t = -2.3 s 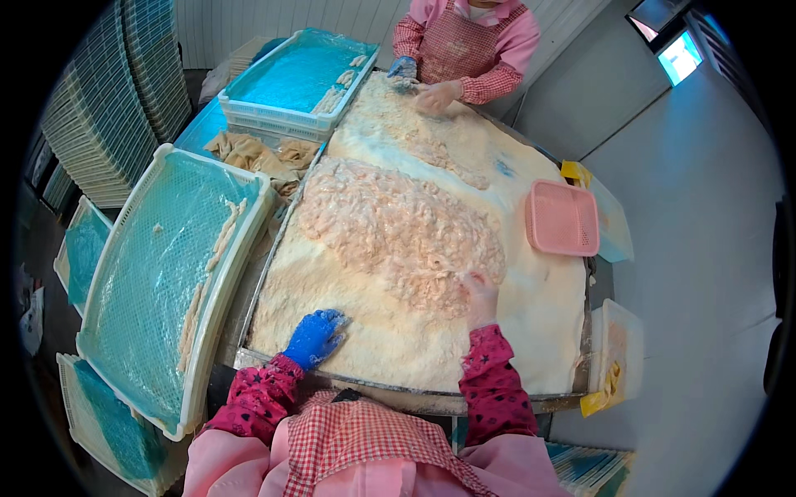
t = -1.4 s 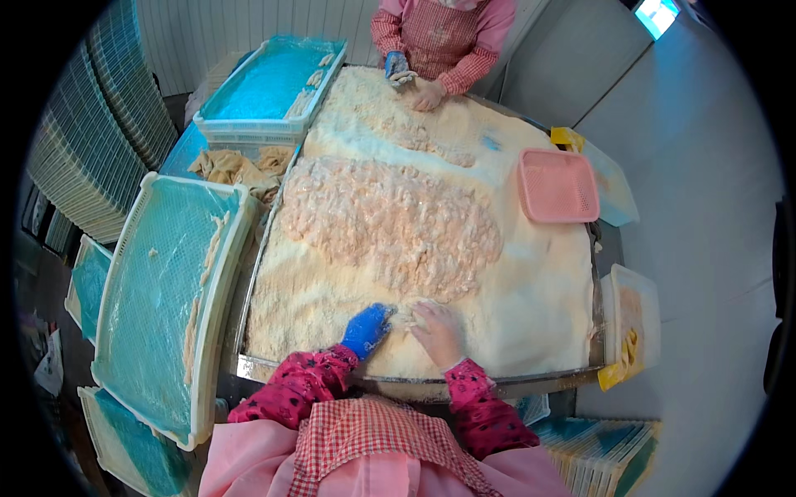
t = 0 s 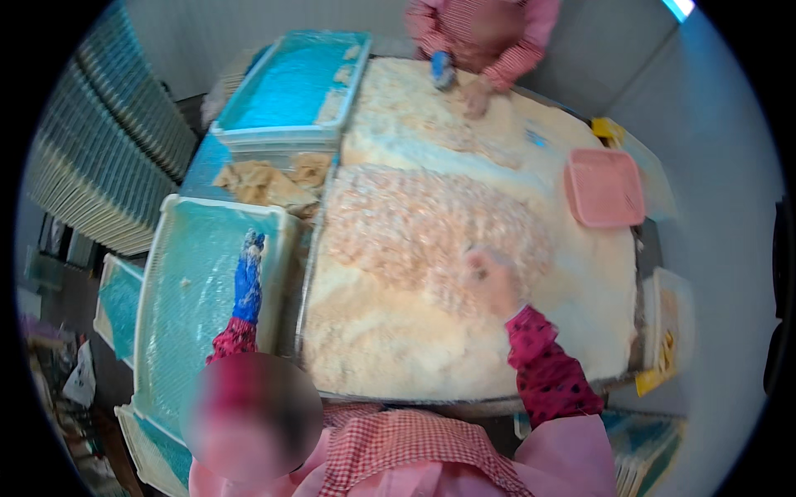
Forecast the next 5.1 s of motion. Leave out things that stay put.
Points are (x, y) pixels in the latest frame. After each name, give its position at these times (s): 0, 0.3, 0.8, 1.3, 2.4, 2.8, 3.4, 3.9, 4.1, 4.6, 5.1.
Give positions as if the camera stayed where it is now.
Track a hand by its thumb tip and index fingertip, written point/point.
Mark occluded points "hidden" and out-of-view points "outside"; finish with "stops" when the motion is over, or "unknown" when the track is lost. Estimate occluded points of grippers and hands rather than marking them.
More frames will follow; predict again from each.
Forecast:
floured chicken strip: (261, 255) (244, 282) stops
floured chicken strip: (473, 258) (459, 356) (466, 331) (402, 351) (217, 401) (236, 419) (239, 411) hidden hidden hidden hidden
floured chicken strip: hidden hidden hidden hidden (517, 318) (505, 321) (451, 343) (208, 247) (247, 256) stops
floured chicken strip: hidden hidden hidden hidden hidden hidden hidden hidden (520, 307) (446, 346) (447, 367)
left hand: (254, 250)/(253, 233) (432, 376)/(440, 338) (463, 333)/(468, 326) (383, 330)/(404, 322) (220, 403)/(211, 391) (241, 420)/(233, 416) (352, 355)/(346, 348) (208, 237)/(220, 227) (235, 235)/(248, 236) (406, 358)/(415, 335) (437, 352)/(445, 338)
right hand: (466, 274)/(469, 265) (475, 372)/(485, 339) (498, 329)/(503, 308) (479, 301)/(495, 280) (524, 321)/(528, 315) (510, 313)/(514, 309) (486, 345)/(492, 329) (475, 338)/(474, 331) (524, 328)/(524, 316) (469, 347)/(470, 333) (456, 339)/(453, 318)

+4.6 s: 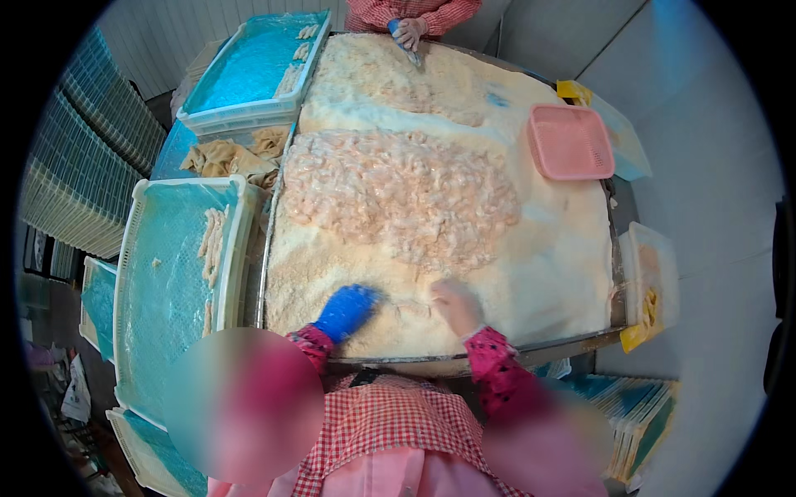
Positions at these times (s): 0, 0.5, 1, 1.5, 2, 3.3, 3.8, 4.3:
floured chicken strip: (410, 302) (409, 319) (309, 295) (204, 333) stops
floured chicken strip: hidden hidden hidden (456, 238) (406, 305) (202, 295) (195, 332) (195, 332)
floured chicken strip: hidden hidden hidden hidden hidden (448, 242) (479, 238) (419, 289)
left hand: (372, 319)/(379, 295) (401, 308)/(410, 295) (276, 283)/(299, 268) (182, 322)/(199, 312) (309, 336)/(295, 298) (180, 288)/(197, 277) (173, 346)/(181, 339) (402, 299)/(395, 281)
right hand: (436, 303)/(435, 288) (416, 290)/(411, 268) (448, 254)/(452, 238) (456, 243)/(459, 235) (437, 318)/(435, 294) (443, 246)/(449, 235) (472, 236)/(476, 232) (449, 306)/(450, 294)

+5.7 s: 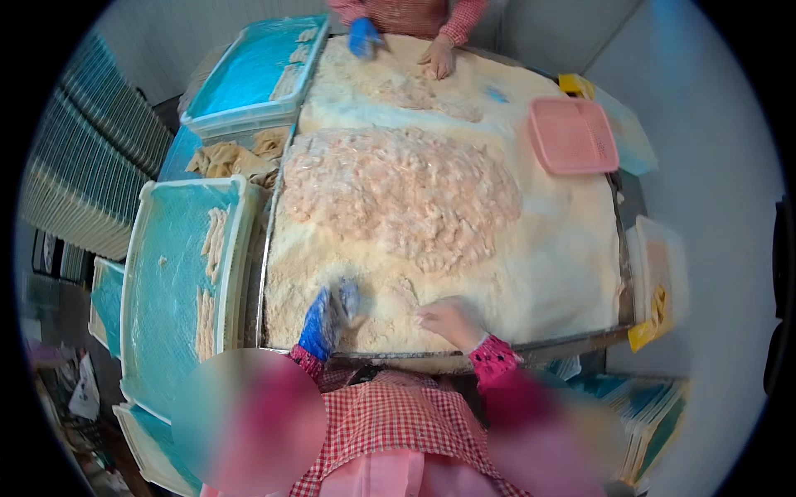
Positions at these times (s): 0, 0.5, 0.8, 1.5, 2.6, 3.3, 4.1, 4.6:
floured chicken strip: (337, 308) (180, 293) (197, 309) (195, 308) (195, 308) hidden hidden hidden
floured chicken strip: (405, 294) (412, 290) (377, 305) (383, 298) (377, 301) (210, 234) stops
floured chicken strip: hidden hidden hidden hidden hidden (461, 267) (389, 306) (350, 280)
left hand: (330, 288)/(350, 277) (158, 286)/(173, 272) (183, 295)/(191, 289) (371, 317)/(374, 292) (368, 303)/(387, 294) (195, 221)/(207, 222) (381, 323)/(379, 289) (348, 292)/(355, 277)
right hand: (424, 321)/(420, 302) (418, 299)/(416, 281) (397, 318)/(388, 302) (400, 316)/(396, 296) (368, 315)/(365, 269) (463, 273)/(468, 264) (406, 319)/(404, 307) (446, 312)/(444, 302)

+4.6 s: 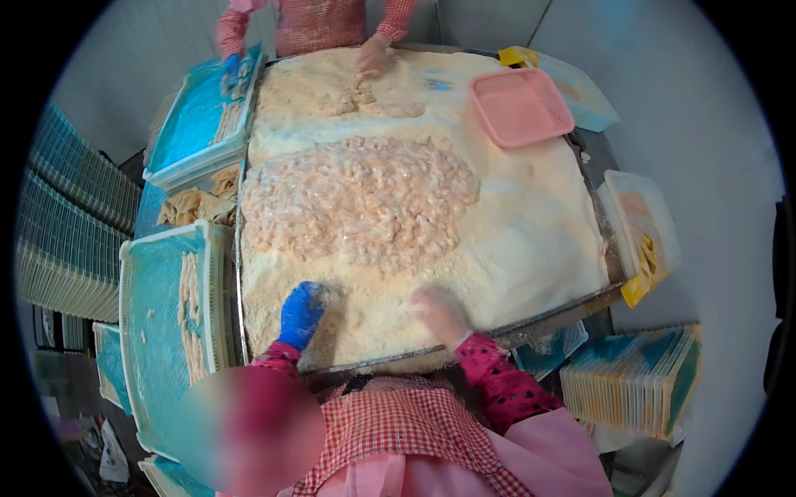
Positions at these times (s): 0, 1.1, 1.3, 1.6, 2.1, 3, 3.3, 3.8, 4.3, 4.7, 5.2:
floured chicken strip: (318, 296) (293, 333) (311, 327) (305, 332) (270, 339) (203, 431) (197, 425) (193, 415) stops
floured chicken strip: hidden hidden hidden hidden hidden (331, 228) (335, 241) (359, 314) (329, 310) (344, 314) (361, 301)
left hand: (324, 307)/(327, 292) (304, 317)/(316, 306) (321, 305)/(340, 289) (332, 334)/(311, 311) (320, 315)/(328, 295) (224, 439)/(217, 425) (213, 403)/(201, 396) (263, 352)/(245, 331) (329, 321)/(332, 305) (342, 308)/(345, 287) (351, 319)/(328, 294)
right hand: (421, 309)/(417, 299) (398, 313)/(392, 301) (362, 340)/(351, 328) (337, 322)/(325, 296) (311, 346)/(289, 303) (333, 243)/(325, 230) (332, 252)/(328, 241) (401, 289)/(400, 279) (465, 280)/(460, 274) (394, 296)/(385, 284) (337, 334)/(321, 309)

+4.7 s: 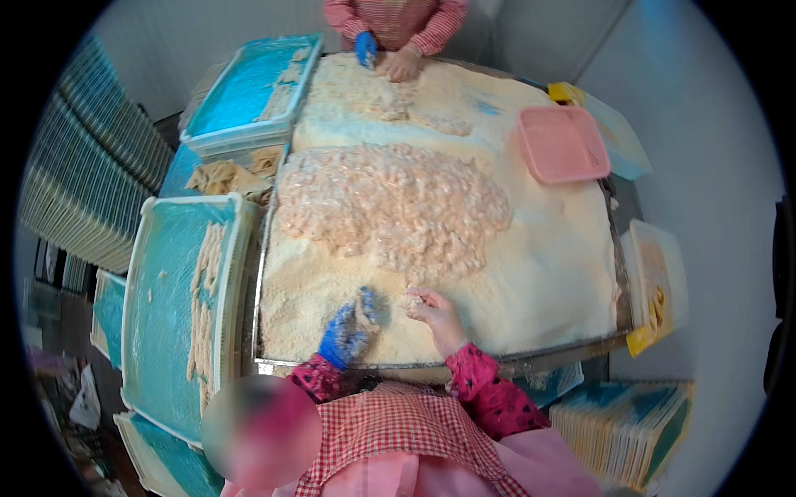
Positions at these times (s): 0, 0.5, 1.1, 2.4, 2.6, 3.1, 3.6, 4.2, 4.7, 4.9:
floured chicken strip: (363, 314) (385, 305) (321, 312) (193, 347) (193, 347) hidden hidden hidden hidden hidden
floured chicken strip: hidden hidden hidden (441, 299) (397, 312) (394, 304) (353, 325) (189, 308) (187, 339) (188, 322)
floured chicken strip: hidden hidden hidden hidden hidden hidden hidden (392, 228) (406, 238) (373, 311)
left hand: (363, 308)/(368, 289) (372, 321)/(353, 292) (300, 299)/(321, 290) (421, 329)/(432, 316) (372, 324)/(377, 298) (382, 321)/(382, 299) (338, 302)/(359, 293) (174, 312)/(184, 308) (176, 347)/(184, 337) (187, 337)/(186, 320)
right hand: (414, 306)/(408, 293) (357, 332)/(344, 306) (355, 280)/(361, 249) (446, 293)/(458, 273) (421, 332)/(425, 297) (416, 313)/(413, 294) (397, 268)/(400, 246) (400, 244)/(404, 232) (416, 254)/(413, 245) (397, 311)/(389, 304)

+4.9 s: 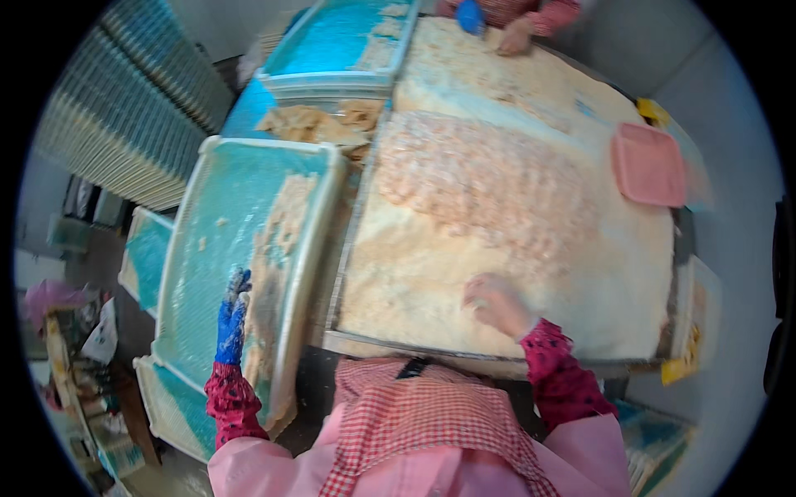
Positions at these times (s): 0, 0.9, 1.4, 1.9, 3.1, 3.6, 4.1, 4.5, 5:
floured chicken strip: (254, 281) (261, 263) (261, 263) (261, 263) hidden hidden hidden hidden hidden
floured chicken strip: (473, 298) (439, 290) (479, 300) (467, 292) (279, 195) (279, 195) (279, 195) (279, 195) hidden
floured chicken strip: hidden hidden hidden hidden (475, 306) (481, 285) (496, 304) (394, 225) (277, 188)
floured chicken strip: hidden hidden hidden hidden hidden hidden hidden (573, 266) (594, 265)
left hand: (248, 296)/(247, 275) (442, 290)/(446, 281) (450, 278)/(471, 260) (457, 298)/(458, 269) (444, 309)/(452, 271) (479, 290)/(486, 278) (474, 289)/(485, 275) (363, 211)/(380, 199) (274, 189)/(274, 177)
right hand: (489, 300)/(484, 292) (508, 309)/(508, 298) (466, 314)/(459, 283) (463, 297)/(468, 257) (498, 325)/(510, 295) (531, 302)/(540, 284) (503, 284)/(506, 252) (568, 257)/(578, 254) (581, 266)/(584, 257)

